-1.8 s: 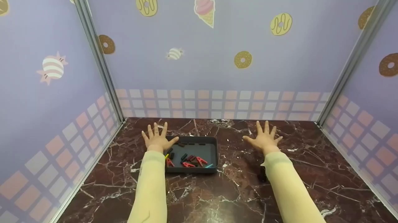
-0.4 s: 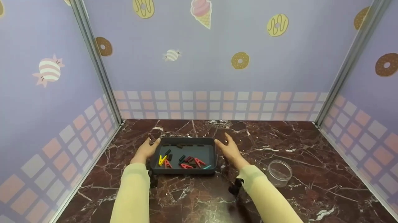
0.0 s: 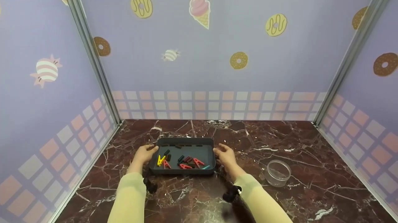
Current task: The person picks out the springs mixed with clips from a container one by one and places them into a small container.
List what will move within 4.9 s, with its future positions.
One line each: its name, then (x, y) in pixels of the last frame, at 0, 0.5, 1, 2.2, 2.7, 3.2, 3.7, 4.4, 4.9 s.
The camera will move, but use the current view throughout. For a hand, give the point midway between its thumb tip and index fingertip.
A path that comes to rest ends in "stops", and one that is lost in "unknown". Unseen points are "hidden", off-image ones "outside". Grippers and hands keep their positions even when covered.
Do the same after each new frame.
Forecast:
dark gray tray: (183, 155) (183, 156) (184, 156) (198, 162) (206, 165) (214, 170) (216, 172) stops
left hand: (153, 143) (152, 149) (152, 149) (165, 155) (173, 158) (180, 162) (182, 164) stops
right hand: (214, 144) (211, 149) (212, 150) (227, 155) (236, 159) (245, 165) (248, 166) stops

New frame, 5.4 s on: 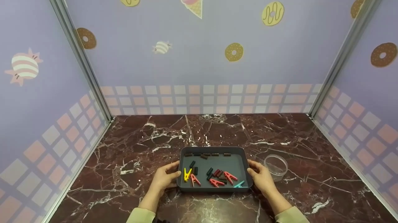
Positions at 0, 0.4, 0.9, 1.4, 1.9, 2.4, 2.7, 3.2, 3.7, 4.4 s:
right hand: (245, 162) (244, 158) (225, 157) (220, 169) (221, 173) (220, 176) (220, 176) (219, 176) (220, 175) (220, 171)

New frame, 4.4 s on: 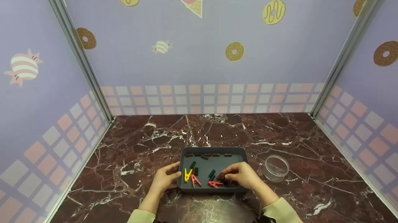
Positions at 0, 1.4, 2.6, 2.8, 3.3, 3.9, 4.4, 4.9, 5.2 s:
brown spring: (223, 176) (259, 155) (272, 165) (272, 165) (273, 166) hidden hidden hidden hidden
right hand: (221, 172) (257, 153) (270, 162) (270, 163) (270, 162) (269, 159) (265, 152) (250, 154) (240, 158)

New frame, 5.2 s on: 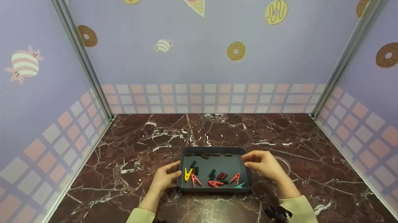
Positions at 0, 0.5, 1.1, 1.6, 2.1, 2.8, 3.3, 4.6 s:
black spring: (225, 182) (225, 182) (225, 182) (224, 181) (223, 181) (225, 176) (234, 168) (270, 159)
right hand: (241, 158) (228, 169) (223, 177) (221, 180) (223, 178) (225, 172) (232, 166) (268, 156)

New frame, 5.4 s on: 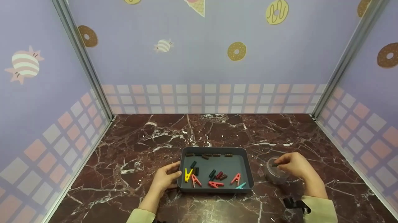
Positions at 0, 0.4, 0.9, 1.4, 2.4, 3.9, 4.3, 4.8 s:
black spring: (275, 165) (279, 168) (282, 172) stops
right hand: (274, 164) (273, 162) (268, 156) (254, 151) (229, 162) (221, 176) (221, 177) (224, 173)

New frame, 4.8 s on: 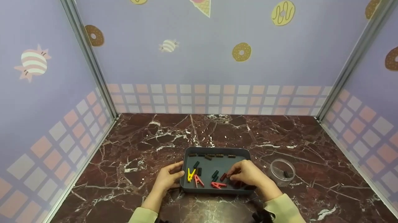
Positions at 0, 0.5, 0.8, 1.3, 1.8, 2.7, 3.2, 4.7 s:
reddish-brown spring: (229, 176) (236, 169) (241, 166) (253, 162) (265, 161) (276, 166) hidden hidden
right hand: (227, 174) (234, 167) (240, 164) (250, 160) (263, 159) (273, 164) (271, 161) (243, 157)

